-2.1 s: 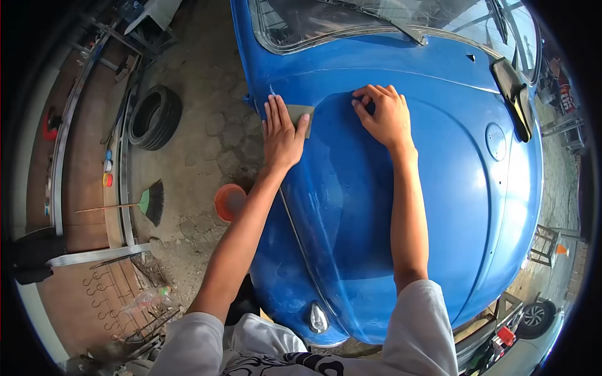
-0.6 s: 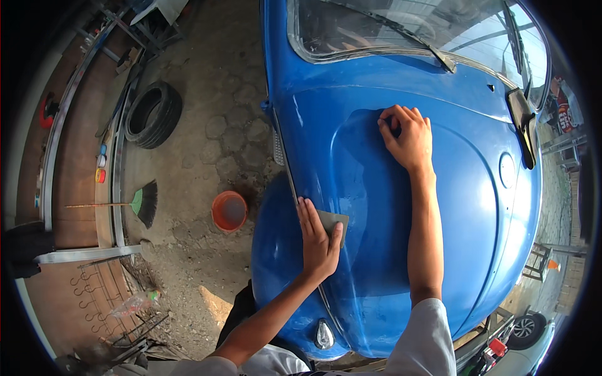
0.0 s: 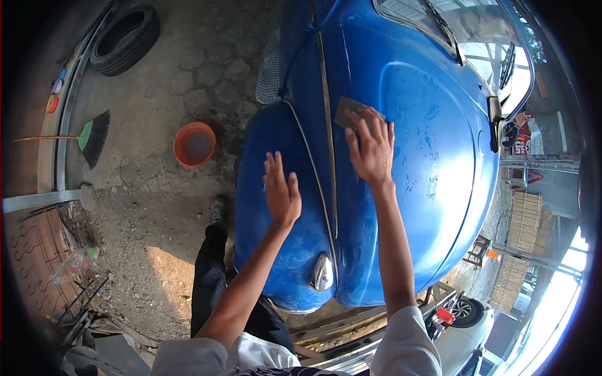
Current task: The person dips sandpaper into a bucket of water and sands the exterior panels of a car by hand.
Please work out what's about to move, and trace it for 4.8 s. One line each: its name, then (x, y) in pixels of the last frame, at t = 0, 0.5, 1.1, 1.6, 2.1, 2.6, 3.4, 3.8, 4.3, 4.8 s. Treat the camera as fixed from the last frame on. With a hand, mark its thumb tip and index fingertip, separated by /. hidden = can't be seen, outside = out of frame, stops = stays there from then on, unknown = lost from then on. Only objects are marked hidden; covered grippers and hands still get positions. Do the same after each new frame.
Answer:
grey sandpaper sheet: (354, 114) (363, 164) (365, 232) (357, 218) (354, 228) (354, 170) (356, 155) (359, 171) (360, 217) (353, 290)
left hand: (295, 172)/(278, 153) (285, 205)/(275, 187) (284, 205)/(274, 186) (280, 205)/(270, 186) (281, 209)/(270, 190) unknown
right hand: (354, 129)/(354, 114) (346, 214)/(348, 195) (346, 214)/(369, 198) (340, 209)/(352, 187) (339, 231)/(343, 201) (342, 183)/(345, 140) (349, 162)/(360, 115) (347, 207)/(353, 170) (342, 227)/(358, 206) (347, 294)/(353, 283)

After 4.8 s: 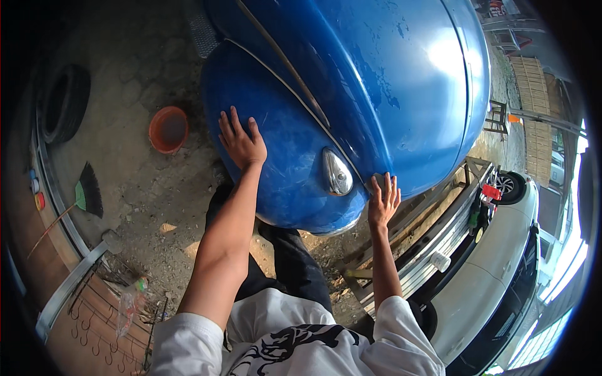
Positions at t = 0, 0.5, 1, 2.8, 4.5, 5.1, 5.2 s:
grey sandpaper sheet: (378, 184) (310, 225) hidden (64, 161) outside hidden hidden
left hand: (252, 118)/(232, 107) (166, 244)/(163, 241) (181, 281)/(183, 279) (63, 151)/(66, 152) outside unknown
right hand: (375, 191)/(375, 177) (310, 226)/(311, 216) (227, 162)/(235, 154) (112, 141)/(129, 138) (123, 40)/(129, 50) unknown

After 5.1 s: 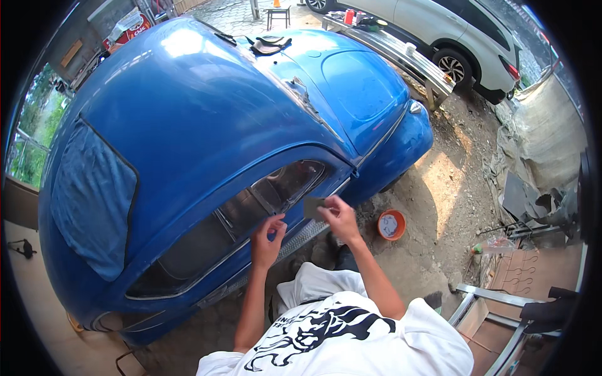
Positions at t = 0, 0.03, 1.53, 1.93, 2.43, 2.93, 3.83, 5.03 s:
grey sandpaper sheet: (315, 208) (326, 200) (319, 153) (327, 151) (321, 143) (315, 136) (276, 167) (353, 211)
left hand: (289, 226)/(288, 217) (286, 224)/(286, 214) (257, 132)/(254, 108) (259, 136)/(256, 113) (258, 135)/(255, 114) (261, 135)/(256, 114) (258, 275)/(256, 271) (252, 282)/(252, 281)
right hand: (320, 214)/(322, 209) (330, 203)/(333, 199) (314, 155)/(318, 153) (320, 159)/(324, 154) (317, 160)/(321, 142) (314, 159)/(312, 136) (293, 178)/(275, 171) (358, 204)/(353, 204)

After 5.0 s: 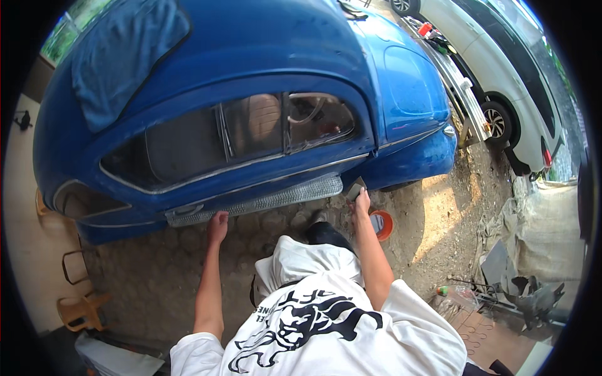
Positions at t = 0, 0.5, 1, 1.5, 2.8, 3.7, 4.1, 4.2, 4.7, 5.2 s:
grey sandpaper sheet: (356, 189) (351, 170) (344, 148) (344, 142) (379, 144) (379, 135) (374, 127) (371, 126) (372, 124) (375, 118)
left hand: (228, 216)/(229, 215) (313, 160)/(326, 148) (303, 165)/(315, 149) (323, 161)/(333, 156) (353, 103)/(361, 105) unknown
right hand: (364, 184)/(359, 182) (362, 146)/(357, 151) (364, 145)/(357, 150) (364, 140)/(356, 147) (377, 136)/(375, 147) (373, 131)/(375, 138) (372, 128)/(370, 129) (373, 129)/(372, 131) (369, 126)/(371, 128) (373, 122)/(373, 121)

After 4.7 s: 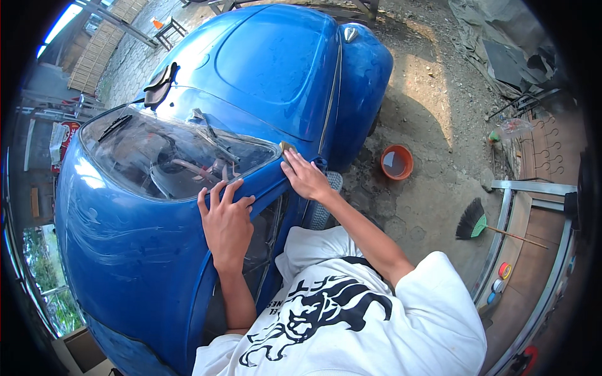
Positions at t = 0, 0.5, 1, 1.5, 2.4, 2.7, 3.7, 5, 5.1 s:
grey sandpaper sheet: (288, 149) (284, 138) (297, 174) (401, 200) (393, 174) (390, 151) (365, 62) (381, 51) (365, 65)
left hand: (246, 209)/(252, 200) (247, 208)/(252, 198) (242, 210)/(246, 201) (309, 161)/(311, 157) (352, 140)/(353, 137) (347, 79)/(349, 67) (357, 91)/(357, 78) stops
right hand: (287, 160)/(292, 148) (286, 150)/(287, 139) (309, 180)/(307, 175) (407, 197)/(402, 200) (395, 174)/(396, 172) (405, 119)/(406, 113) (366, 69)/(363, 62) (374, 59)/(375, 54) (366, 69)/(365, 62)

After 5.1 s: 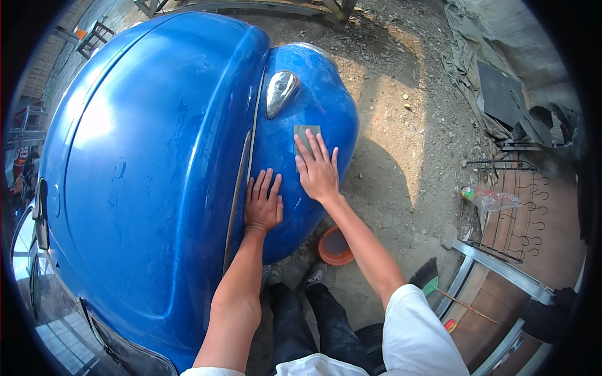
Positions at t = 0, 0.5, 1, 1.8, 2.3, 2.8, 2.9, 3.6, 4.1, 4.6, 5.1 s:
grey sandpaper sheet: (308, 140) (316, 136) (276, 148) (312, 96) (297, 117) (304, 117) (289, 134) (296, 129) (301, 118) (304, 135) (310, 129)
right hand: (308, 152)/(310, 132) (300, 156)/(298, 136) (287, 159)/(276, 143) (299, 105)/(314, 87) (290, 118)/(307, 97) (284, 129)/(299, 104) (278, 139)/(291, 112) (286, 131)/(299, 111) (285, 129)/(296, 107) (292, 142)/(300, 127) (353, 134)/(357, 122)

